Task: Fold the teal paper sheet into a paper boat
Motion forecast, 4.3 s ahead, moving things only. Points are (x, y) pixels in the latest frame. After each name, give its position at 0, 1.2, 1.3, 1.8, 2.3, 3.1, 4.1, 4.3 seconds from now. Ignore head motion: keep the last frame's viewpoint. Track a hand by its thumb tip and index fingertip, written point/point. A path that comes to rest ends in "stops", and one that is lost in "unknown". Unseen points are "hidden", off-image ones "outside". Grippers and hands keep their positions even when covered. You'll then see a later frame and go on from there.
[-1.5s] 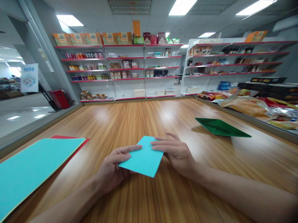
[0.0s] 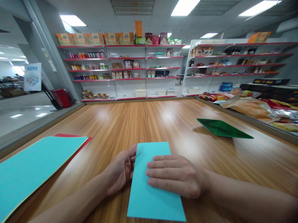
folded teal paper sheet: (154, 176) (151, 149) (153, 151) (157, 155) (154, 165) (155, 166) (155, 156) (158, 151)
left hand: (140, 148)/(147, 152) (145, 161)/(142, 175) (146, 159)/(142, 173) (148, 160)/(139, 183) (149, 167)/(151, 174) (150, 163)/(147, 176) (145, 158)/(131, 176) (144, 155)/(134, 172)
right hand: (166, 188)/(150, 182) (166, 144)/(164, 131) (170, 137)/(160, 133) (163, 144)/(159, 140) (159, 156)/(158, 153) (160, 152)/(161, 156) (163, 142)/(173, 155) (165, 139)/(174, 152)

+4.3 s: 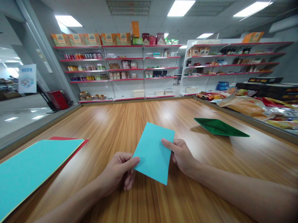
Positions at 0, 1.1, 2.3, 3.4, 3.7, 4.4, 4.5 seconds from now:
folded teal paper sheet: (155, 152) (148, 165) (142, 155) (143, 159) stops
left hand: (140, 157)/(130, 174) (145, 164)/(143, 172) (140, 155)/(145, 159) (143, 162)/(145, 164) stops
right hand: (162, 140)/(171, 153) (158, 151)/(168, 167) (158, 168)/(141, 166) (154, 175)/(143, 168) (154, 175)/(141, 166) (155, 176)/(144, 169) (154, 175)/(144, 169)

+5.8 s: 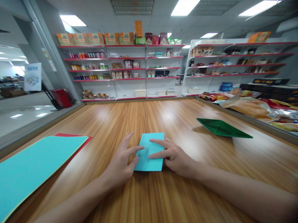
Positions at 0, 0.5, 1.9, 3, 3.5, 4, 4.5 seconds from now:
folded teal paper sheet: (150, 152) (151, 169) (150, 160) (150, 161) (151, 160) (153, 150) (153, 148)
left hand: (140, 157)/(145, 150) (140, 177)/(150, 165) (137, 189)/(157, 163) (140, 187)/(155, 166) (141, 186)/(154, 167) (142, 160)/(148, 155) (139, 148)/(140, 158)
right hand: (162, 157)/(149, 159) (162, 172)/(145, 173) (156, 168)/(151, 165) (157, 167)/(151, 166) (152, 157)/(166, 163) unknown

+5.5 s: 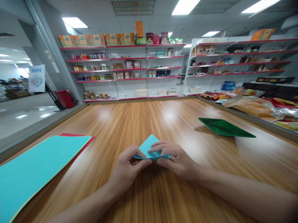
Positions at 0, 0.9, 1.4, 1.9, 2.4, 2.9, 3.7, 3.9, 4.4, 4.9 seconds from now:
folded teal paper sheet: (152, 149) (157, 144) stops
left hand: (151, 159)/(145, 162) (147, 154)/(151, 157) (148, 154)/(148, 144) (148, 154)/(148, 142) (149, 156)/(149, 145) (145, 151)/(150, 144) (147, 155)/(148, 143) (147, 154)/(148, 142) (150, 153)/(155, 150) (152, 155)/(155, 152)
right hand: (158, 162)/(156, 162) (158, 149)/(165, 157) (159, 148)/(166, 156) (159, 148)/(167, 156) (159, 148)/(167, 158) (159, 147)/(169, 158) (159, 147)/(167, 157) (159, 147)/(167, 157) (159, 147)/(171, 156) (158, 148)/(168, 157)

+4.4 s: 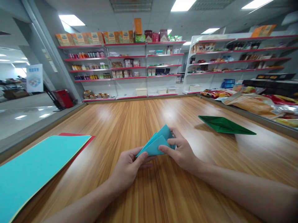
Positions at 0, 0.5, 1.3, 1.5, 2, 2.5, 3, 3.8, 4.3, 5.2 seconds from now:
left hand: (151, 152)/(156, 149) (152, 154)/(156, 150) (153, 153)/(156, 154) (152, 151)/(154, 153) (148, 152)/(151, 163) (149, 152)/(151, 162) (149, 155)/(153, 167) (147, 153)/(153, 170) (151, 154)/(154, 153) (145, 150)/(154, 149)
right hand: (159, 146)/(172, 155) (159, 147)/(169, 155) (159, 147)/(170, 155) (160, 146)/(170, 155) (160, 146)/(170, 155) (160, 146)/(168, 155) stops

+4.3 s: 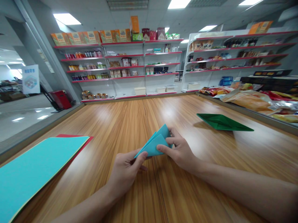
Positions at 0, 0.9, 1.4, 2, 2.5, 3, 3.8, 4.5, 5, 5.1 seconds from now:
folded teal paper sheet: (156, 143) (157, 142) (157, 142) (156, 149) (150, 143) (151, 141) (150, 146) (154, 147) (154, 146) (153, 145)
left hand: (149, 153)/(152, 152) (143, 149)/(152, 148) (146, 150)/(153, 148) (155, 157)/(158, 156) (147, 149)/(151, 153) (148, 149)/(143, 139) (151, 152)/(154, 159) (149, 151)/(143, 139) (145, 149)/(147, 150) (141, 146)/(146, 148)
right hand: (157, 146)/(166, 154) (158, 145)/(165, 154) (159, 144)/(170, 153) (156, 153)/(170, 158) (159, 140)/(160, 144) (158, 142)/(159, 148) (157, 147)/(159, 154) (156, 145)/(162, 154) (153, 147)/(163, 155) (154, 145)/(162, 154)

